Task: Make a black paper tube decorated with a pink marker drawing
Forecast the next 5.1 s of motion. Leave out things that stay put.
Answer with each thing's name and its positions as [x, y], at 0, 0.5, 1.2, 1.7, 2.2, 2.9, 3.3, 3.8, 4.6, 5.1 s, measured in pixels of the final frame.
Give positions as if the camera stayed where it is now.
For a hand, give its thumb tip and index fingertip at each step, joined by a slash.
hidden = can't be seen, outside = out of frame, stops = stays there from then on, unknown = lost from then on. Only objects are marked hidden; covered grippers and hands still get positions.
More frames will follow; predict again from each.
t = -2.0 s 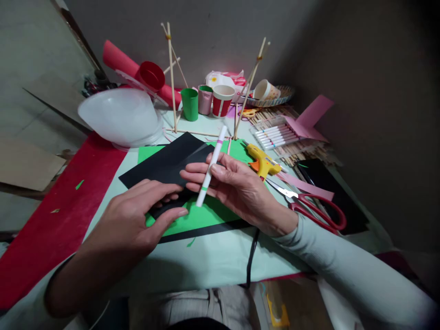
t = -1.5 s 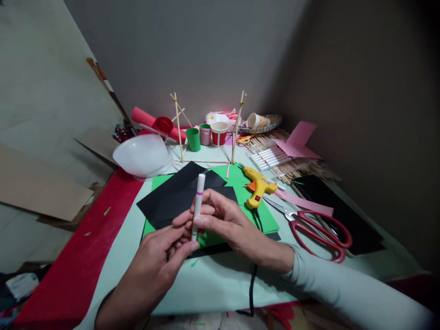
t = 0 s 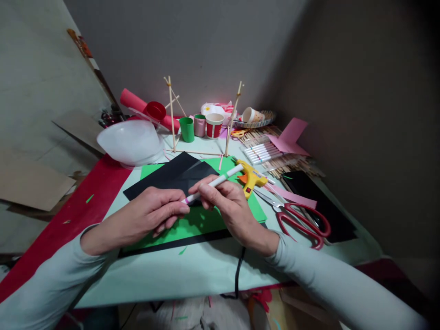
white marker with pink tip: [214, 183] [214, 185] [216, 187] [228, 168] [213, 182] [210, 190] [205, 197] [199, 195] [192, 193] [194, 196]
white marker cap: [184, 202] [184, 203] [167, 199] [154, 196] [119, 84] hidden hidden hidden hidden hidden
left hand: [193, 205]/[177, 220] [192, 207]/[176, 224] [194, 210]/[176, 230] [164, 201]/[152, 222] [156, 123]/[141, 140] [189, 227]/[190, 233] [183, 236]/[183, 236] [192, 247]/[187, 245] [190, 255]/[184, 241] [188, 248]/[181, 245]
right hand: [199, 182]/[192, 198] [201, 184]/[195, 198] [198, 188]/[194, 202] [225, 161]/[214, 171] [197, 178]/[201, 177] [194, 187]/[196, 188] [188, 196]/[191, 194] [183, 199]/[186, 196] [177, 193]/[183, 197] [178, 196]/[183, 199]

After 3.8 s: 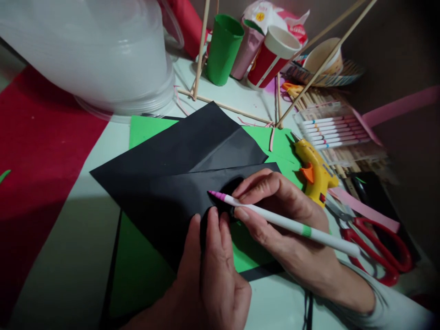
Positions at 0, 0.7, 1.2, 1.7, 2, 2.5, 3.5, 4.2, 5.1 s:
white marker with pink tip: [285, 223] [278, 221] [275, 223] [281, 226] [283, 229] [280, 230] [277, 226] stops
left hand: [226, 273]/[219, 269] [227, 291]/[216, 268] [221, 277]/[211, 272] [217, 270]/[214, 273] [207, 270]/[207, 275] [217, 276]/[215, 290] [211, 274]/[214, 286] [209, 275]/[218, 287] [210, 274]/[206, 276]
right hand: [233, 212]/[243, 211] [229, 207]/[243, 216] [227, 209]/[239, 218] [228, 215]/[242, 220] [227, 215]/[242, 220] [225, 221]/[242, 226] [224, 218]/[238, 222] [221, 220]/[238, 219] [224, 221]/[240, 226]

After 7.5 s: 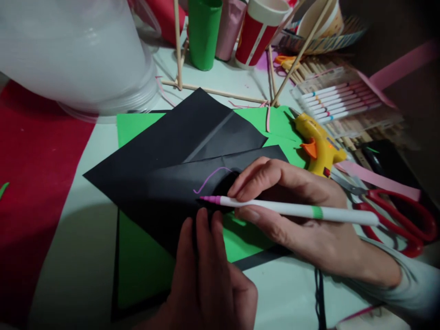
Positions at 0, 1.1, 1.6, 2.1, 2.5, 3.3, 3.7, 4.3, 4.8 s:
white marker with pink tip: [290, 209] [278, 216] [278, 219] [283, 223] [302, 224] [343, 207] [348, 205] [342, 185] [345, 186]
left hand: [221, 264]/[218, 269] [215, 256]/[217, 262] [216, 251]/[217, 263] [220, 256]/[221, 265] [224, 263]/[222, 269] [229, 272]/[223, 267] [222, 276]/[219, 271] [221, 278]/[219, 274] [214, 270]/[216, 271]
right hand: [234, 209]/[246, 211] [227, 222]/[232, 214] [227, 221]/[227, 212] [230, 219]/[229, 218] [241, 214]/[245, 228] [277, 196]/[282, 212] [280, 193]/[291, 208] [279, 174]/[295, 186] [283, 173]/[298, 182]

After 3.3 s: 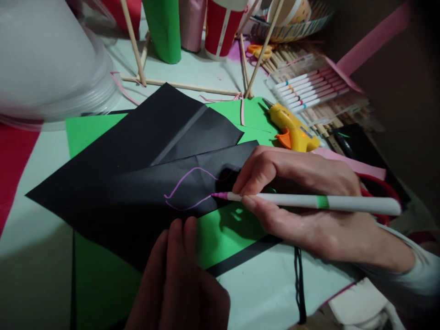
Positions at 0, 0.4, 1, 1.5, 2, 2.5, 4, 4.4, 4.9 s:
white marker with pink tip: [306, 201] [311, 197] [305, 178] [309, 178] [312, 181] [313, 165] [313, 169] [317, 180] [321, 178]
left hand: [208, 277]/[203, 272] [202, 282]/[199, 277] [201, 284]/[200, 280] [195, 276]/[197, 277] [199, 282]/[205, 275] [224, 269]/[224, 256] [230, 252]/[231, 251] [230, 256]/[231, 247] [226, 259]/[229, 251]
right hand: [246, 195]/[250, 212] [250, 190]/[258, 207] [247, 171]/[263, 182] [251, 169]/[266, 177] [252, 177]/[267, 180] [263, 168]/[271, 171] [266, 174]/[274, 174] [263, 182]/[275, 185] [269, 172]/[283, 182]

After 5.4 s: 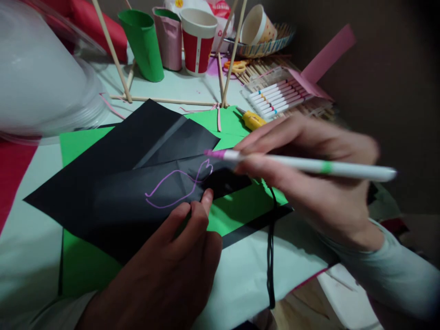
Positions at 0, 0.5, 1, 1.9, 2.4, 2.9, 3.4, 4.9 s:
white marker with pink tip: [302, 165] [270, 190] [262, 183] [253, 182] [285, 182] [269, 183] [271, 184] [241, 185]
narrow black paper strip: [173, 187] [166, 185] [164, 180] [163, 183] [163, 182] [169, 182] [168, 181] [161, 183]
left hand: [201, 248]/[207, 249] [208, 254]/[208, 236] [206, 253]/[207, 243] [205, 252]/[204, 244] [209, 253]/[206, 246] [210, 251]/[208, 242] [211, 252]/[208, 244] [207, 254]/[207, 245]
right hand: [241, 156]/[254, 163] [226, 185]/[228, 184] [226, 174]/[236, 180] [214, 176]/[227, 184] [240, 168]/[251, 183] [234, 174]/[240, 181] [235, 175]/[241, 183] [215, 185]/[212, 178]

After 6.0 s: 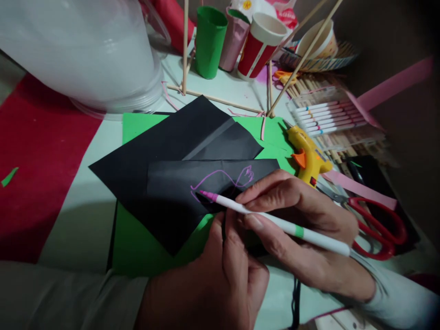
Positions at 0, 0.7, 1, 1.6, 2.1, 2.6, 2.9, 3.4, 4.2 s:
white marker with pink tip: [275, 222] [260, 221] [256, 219] [250, 220] [254, 224] [255, 225] [258, 226] [269, 228] [270, 231]
right hand: [246, 213]/[249, 219] [232, 216]/[237, 217] [229, 211]/[233, 211] [225, 221]/[228, 217] [228, 216]/[230, 217] [226, 217]/[228, 221] [229, 218]/[233, 221] [240, 218]/[240, 221] [242, 212]/[245, 224]

